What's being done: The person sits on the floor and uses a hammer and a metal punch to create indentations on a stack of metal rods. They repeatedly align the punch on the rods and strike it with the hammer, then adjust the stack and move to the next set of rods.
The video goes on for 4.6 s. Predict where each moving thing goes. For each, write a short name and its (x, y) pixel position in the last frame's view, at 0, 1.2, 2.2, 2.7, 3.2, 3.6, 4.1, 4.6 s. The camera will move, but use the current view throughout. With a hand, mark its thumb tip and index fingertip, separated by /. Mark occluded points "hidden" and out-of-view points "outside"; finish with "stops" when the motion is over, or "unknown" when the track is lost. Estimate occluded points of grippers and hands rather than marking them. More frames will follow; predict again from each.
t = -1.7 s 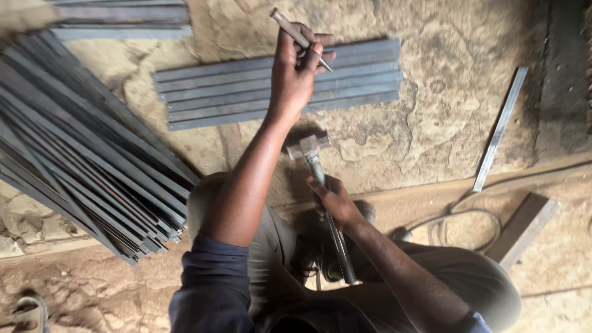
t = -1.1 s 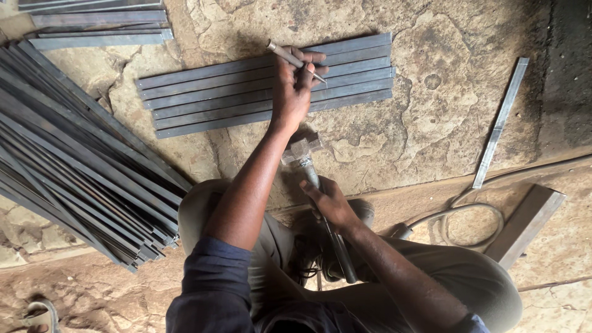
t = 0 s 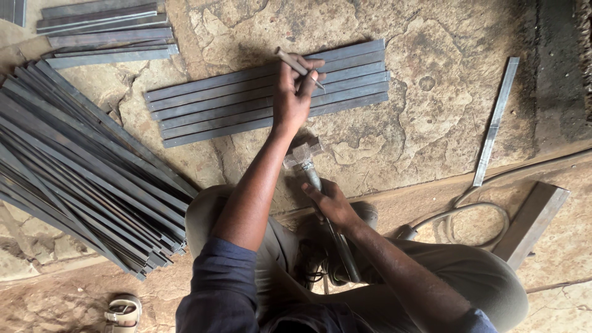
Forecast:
metal-handled hammer: (315, 182) (411, 96) (315, 170) (317, 170) (317, 171) (320, 170) (548, 171) (387, 119)
pointed metal punch: (301, 69) (321, 69) (280, 76) (279, 77) (279, 78) (308, 78) (322, 82) (299, 77)
left hand: (312, 71)/(307, 64) (333, 72)/(323, 78) (295, 75)/(288, 73) (290, 74)/(284, 72) (290, 74)/(284, 73) (319, 82)/(317, 81) (328, 80)/(332, 74) (308, 69)/(306, 70)
right hand: (304, 185)/(310, 196) (399, 86)/(403, 108) (307, 167)/(310, 184) (308, 167)/(312, 183) (309, 167)/(312, 184) (315, 164)/(314, 183) (451, 147)/(438, 150) (376, 120)/(372, 142)

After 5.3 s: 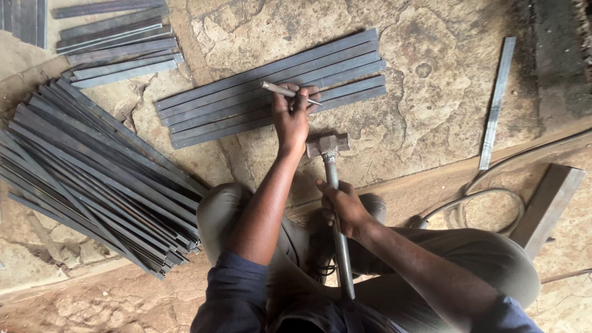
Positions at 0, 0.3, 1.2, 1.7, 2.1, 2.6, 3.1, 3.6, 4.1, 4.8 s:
metal-handled hammer: (333, 181) (333, 180) (341, 171) (356, 158) stops
pointed metal punch: (291, 93) (292, 97) (278, 85) (278, 79) (281, 83) (288, 87) (293, 91) stops
flat gray metal strip: (273, 119) (273, 119) (273, 119) (273, 119) (288, 116) (289, 121) stops
left hand: (302, 90)/(298, 89) (303, 92)/(297, 91) (287, 79)/(282, 75) (291, 74)/(281, 72) (294, 76)/(285, 74) (301, 82)/(292, 78) (305, 86)/(298, 83) (306, 90)/(299, 89) stops
right hand: (319, 180)/(328, 194) (319, 180)/(328, 195) (331, 179)/(332, 182) (381, 110)/(378, 90) (383, 99)/(381, 86) (382, 99)/(383, 87) (381, 98)/(382, 87) (376, 97)/(376, 86) stops

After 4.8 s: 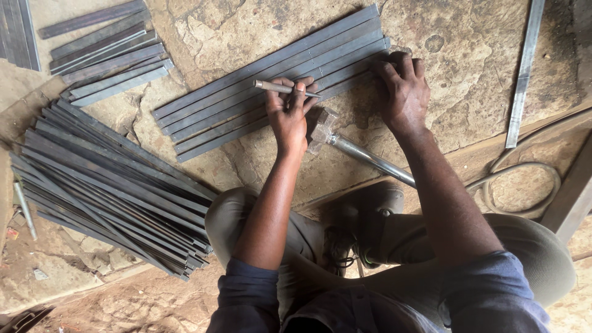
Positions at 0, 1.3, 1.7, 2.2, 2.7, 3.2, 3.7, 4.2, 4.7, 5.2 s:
metal-handled hammer: (354, 151) (357, 144) (403, 152) (378, 121) (348, 178) (340, 181) (345, 181) (335, 181) (321, 183) (321, 184)
pointed metal punch: (287, 90) (297, 75) (319, 72) (312, 83) (273, 49) (275, 53) (286, 65) (312, 66) (340, 76) (280, 84)
left hand: (300, 85)/(292, 84) (308, 74)/(304, 70) (319, 75)/(325, 71) (315, 78)/(328, 70) (297, 76)/(269, 50) (305, 92)/(273, 42) (312, 98)/(285, 55) (335, 102)/(311, 49) (351, 112)/(336, 59) (318, 93)/(279, 70)
right hand: (380, 81)/(375, 64) (359, 144)/(365, 134) (398, 144)/(393, 148) (373, 107)/(380, 124) (344, 150)/(350, 174) (324, 162)/(331, 180) (326, 161)/(330, 178) (328, 163)/(330, 169) (326, 161)/(325, 183) (305, 158)/(314, 160)

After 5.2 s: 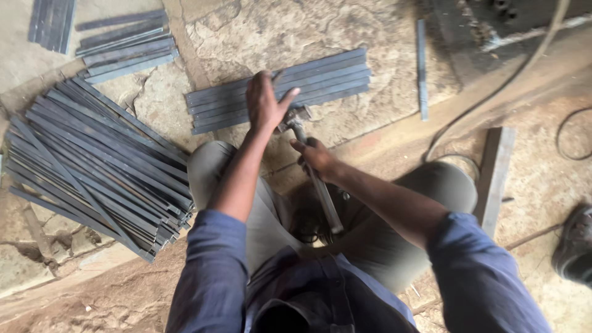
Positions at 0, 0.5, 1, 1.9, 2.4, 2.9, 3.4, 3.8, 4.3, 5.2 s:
metal-handled hammer: (306, 148) (312, 128) (322, 122) (338, 150) (333, 150) (331, 151) (331, 151) (331, 152) (357, 154) (437, 53)
pointed metal punch: (270, 83) (230, 107) (264, 85) (340, 33) (335, 41) (335, 38) (339, 36) (354, 32) (375, 29) (364, 46)
left hand: (298, 89)/(269, 73) (247, 99)/(240, 100) (269, 74)/(272, 69) (348, 31)/(336, 25) (345, 37)/(323, 34) (345, 37)/(312, 31) (346, 35)/(327, 24) (360, 34)/(358, 26) (381, 38)/(381, 28) (371, 43)/(371, 38)
right hand: (291, 140)/(298, 148) (328, 153)/(308, 119) (354, 136)/(343, 125) (350, 185)/(357, 148) (346, 180)/(352, 149) (345, 181)/(349, 151) (344, 180)/(348, 151) (340, 176)/(349, 152) (354, 164)/(357, 160) (439, 46)/(432, 75)

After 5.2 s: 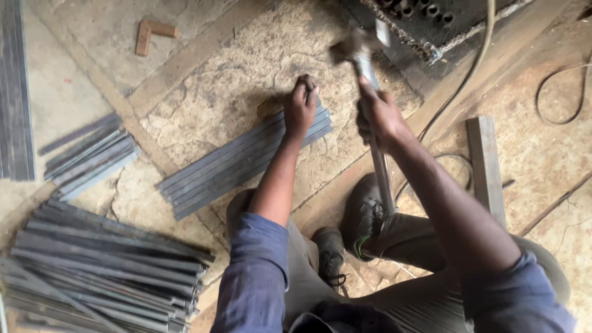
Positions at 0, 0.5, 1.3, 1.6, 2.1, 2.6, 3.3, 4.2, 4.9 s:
metal-handled hammer: (368, 85) (344, 179) (341, 176) (341, 175) (341, 177) (500, 70) (351, 161) (341, 165) (342, 165)
pointed metal punch: (309, 88) (288, 83) (291, 81) (291, 81) (292, 81) (315, 77) (286, 79) (293, 80) (303, 77)
left hand: (314, 83)/(313, 79) (293, 78)/(287, 77) (299, 78)/(294, 77) (299, 79)/(293, 78) (301, 80)/(295, 76) (321, 80)/(317, 78) (295, 76)/(288, 74) (300, 77)/(295, 76) (312, 77)/(308, 73)
right hand: (367, 78)/(372, 106) (342, 166)/(342, 188) (340, 163)/(340, 186) (339, 163)/(340, 187) (340, 164)/(339, 188) (441, 98)/(416, 111) (349, 153)/(349, 170) (340, 155)/(340, 178) (344, 154)/(340, 176)

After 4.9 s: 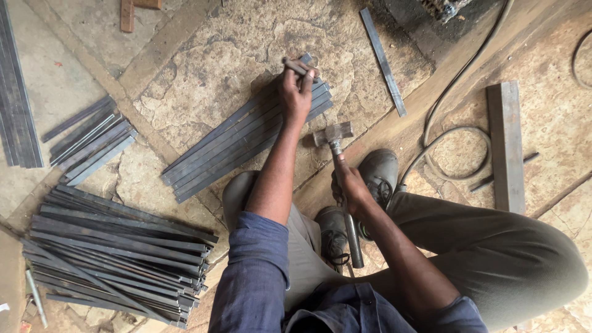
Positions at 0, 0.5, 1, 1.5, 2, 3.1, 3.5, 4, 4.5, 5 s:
metal-handled hammer: (340, 166) (563, 109) (370, 140) (339, 167) (339, 169) (345, 165) (575, 114) (380, 122) (346, 163) (346, 164)
pointed metal punch: (300, 70) (320, 78) (290, 70) (298, 85) (300, 84) (310, 82) (323, 89) (308, 84) (299, 95) (299, 95)
left hand: (309, 71)/(306, 66) (327, 78)/(323, 73) (300, 66)/(294, 64) (305, 81)/(298, 79) (308, 81)/(302, 79) (319, 83)/(317, 78) (328, 89)/(328, 86) (317, 85)/(313, 82) (306, 91)/(301, 89) (306, 92)/(302, 90)
right hand: (343, 156)/(339, 178) (469, 61)/(434, 77) (352, 148)/(359, 161) (324, 173)/(335, 184) (323, 174)/(333, 184) (333, 166)/(338, 179) (540, 141)/(495, 128) (359, 140)/(370, 146) (329, 171)/(338, 180) (330, 173)/(338, 182)

